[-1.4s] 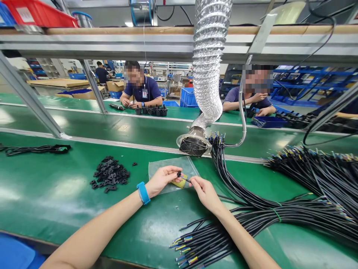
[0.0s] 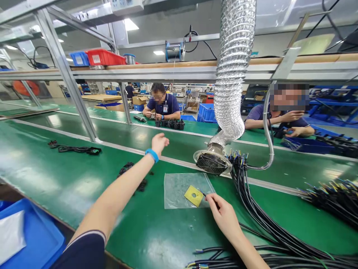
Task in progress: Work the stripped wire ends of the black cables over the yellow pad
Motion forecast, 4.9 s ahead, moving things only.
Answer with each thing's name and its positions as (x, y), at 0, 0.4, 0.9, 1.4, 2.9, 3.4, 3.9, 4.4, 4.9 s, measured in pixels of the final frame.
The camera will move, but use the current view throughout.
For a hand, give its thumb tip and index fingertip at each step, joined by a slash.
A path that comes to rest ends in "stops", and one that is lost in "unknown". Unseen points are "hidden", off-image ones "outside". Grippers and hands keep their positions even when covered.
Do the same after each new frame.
black cable with stripped ends: (208, 197) (209, 197) (205, 199) (205, 202) (208, 203) (218, 198) (215, 200) stops
small black plastic clip: hidden hidden hidden hidden hidden hidden (198, 186) (201, 188) (204, 191)
left hand: (167, 137)/(166, 133) (193, 172)/(199, 175) (196, 197)/(199, 194) (196, 193)/(197, 197) (84, 158)/(69, 174) (186, 160)/(194, 156) (199, 189)/(202, 183) (200, 191)/(204, 185) (200, 191)/(207, 189)
right hand: (207, 196)/(204, 201) (209, 197)/(205, 201) (207, 200)/(203, 204) (207, 200)/(203, 206) (206, 200)/(203, 202) (214, 196)/(210, 196) (214, 197)/(209, 199) stops

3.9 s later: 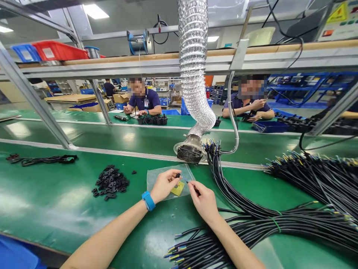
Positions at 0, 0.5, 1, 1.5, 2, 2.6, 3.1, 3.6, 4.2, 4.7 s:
black cable with stripped ends: (192, 186) (190, 187) (192, 186) (192, 187) (191, 189) (188, 190) (185, 187) (185, 189) (186, 189) (196, 178)
small black plastic clip: (178, 176) (180, 177) (183, 180) (185, 183) (185, 185) (185, 187) (184, 185) (185, 187) (185, 186) (193, 171)
left hand: (179, 179)/(181, 173) (179, 180)/(183, 175) (179, 181)/(186, 177) (186, 184)/(188, 179) (183, 185)/(186, 171) (182, 188)/(189, 175) (183, 187)/(186, 174) (183, 188)/(189, 174) (185, 188)/(187, 185) (158, 165)/(160, 160)
right hand: (191, 184)/(187, 186) (188, 185)/(184, 188) (190, 185)/(186, 186) (189, 184)/(186, 187) (188, 184)/(185, 190) (187, 187)/(187, 197) (187, 185)/(186, 189) (186, 185)/(188, 194) (186, 186)/(186, 191) (199, 180)/(197, 174)

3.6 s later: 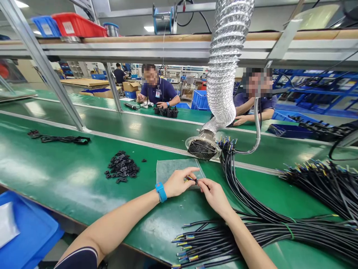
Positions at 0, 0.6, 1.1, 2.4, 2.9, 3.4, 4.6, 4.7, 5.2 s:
black cable with stripped ends: (201, 184) (203, 183) (210, 174) stops
black cable with stripped ends: hidden hidden hidden (197, 224) (194, 183) (193, 184) (200, 179) (201, 180) (202, 185)
small black plastic clip: (196, 181) (197, 181) (205, 167) stops
small black plastic clip: hidden hidden hidden hidden hidden hidden (194, 176) (194, 177) (197, 183)
left hand: (193, 182)/(200, 170) (196, 182)/(197, 180) (170, 157)/(172, 152) (162, 159)/(162, 161) (166, 161)/(166, 163) (172, 159)/(171, 156) (197, 178)/(199, 175) (197, 177)/(199, 175) (196, 183)/(204, 183)
right hand: (198, 180)/(197, 188) (198, 180)/(196, 185) (210, 176)/(208, 171) (191, 234)/(194, 227) (194, 181)/(190, 181) (194, 184)/(192, 186) (201, 178)/(197, 181) (202, 178)/(198, 182) (200, 180)/(199, 191)

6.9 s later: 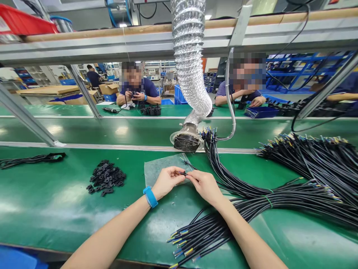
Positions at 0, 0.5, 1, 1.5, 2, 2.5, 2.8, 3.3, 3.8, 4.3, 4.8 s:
black cable with stripped ends: (190, 176) (194, 171) (195, 169) (195, 172) (195, 172) (195, 172) (195, 172) (195, 172) hidden hidden hidden
black cable with stripped ends: hidden hidden hidden hidden (183, 216) (184, 176) (184, 178) (184, 181) (189, 173) (187, 173) (186, 173)
small black plastic clip: (185, 173) (188, 167) (190, 164) (186, 166) (186, 166) (186, 166) (186, 166) (186, 166) hidden hidden hidden
left hand: (188, 177)/(185, 173) (181, 173)/(182, 162) (170, 162)/(172, 163) (153, 162)/(154, 160) (125, 172)/(122, 178) (129, 164)/(129, 169) (151, 157)/(149, 158) (161, 153)/(162, 157) (172, 161)/(174, 160) (173, 162)/(176, 161) (174, 163)/(176, 161)
right hand: (187, 174)/(186, 180) (189, 170)/(188, 175) (195, 167)/(194, 167) (188, 187)/(194, 189) (187, 217)/(189, 215) (184, 177)/(180, 177) (184, 177)/(181, 179) (184, 179)/(182, 181) (188, 172)/(184, 169) stops

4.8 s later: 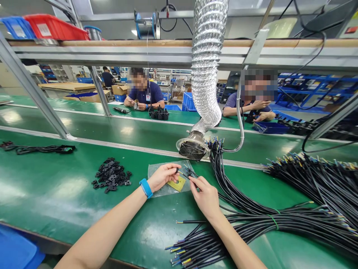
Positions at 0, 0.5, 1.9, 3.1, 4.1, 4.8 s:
black cable with stripped ends: (191, 222) (191, 222) (191, 222) (191, 222) (190, 221) (187, 182)
small black plastic clip: (177, 170) (182, 174) (188, 178) (186, 180) (188, 173) (188, 173)
left hand: (179, 168)/(181, 167) (182, 173)/(184, 170) (190, 180)/(187, 178) (188, 185)/(189, 178) (142, 168)/(143, 168) (130, 180)/(129, 184)
right hand: (193, 179)/(188, 176) (192, 180)/(186, 177) (191, 180)/(188, 184) (189, 181)/(186, 184) (192, 214)/(194, 210) (188, 182)/(186, 184)

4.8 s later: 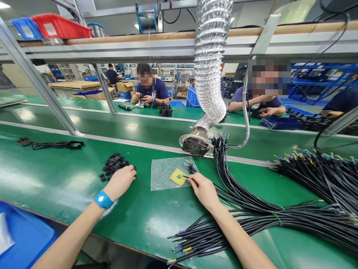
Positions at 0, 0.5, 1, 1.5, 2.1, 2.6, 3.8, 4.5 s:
black cable with stripped ends: (190, 178) (196, 175) (193, 175) (192, 176) (195, 176) (196, 180) stops
small black plastic clip: hidden hidden (184, 167) (184, 168) (185, 173) (190, 178) stops
left hand: (134, 175)/(134, 179) (174, 157)/(174, 156) (185, 170)/(186, 164) (183, 171)/(186, 166) (186, 173)/(190, 171) (189, 179)/(194, 169) (193, 181)/(191, 169) (191, 182)/(192, 175)

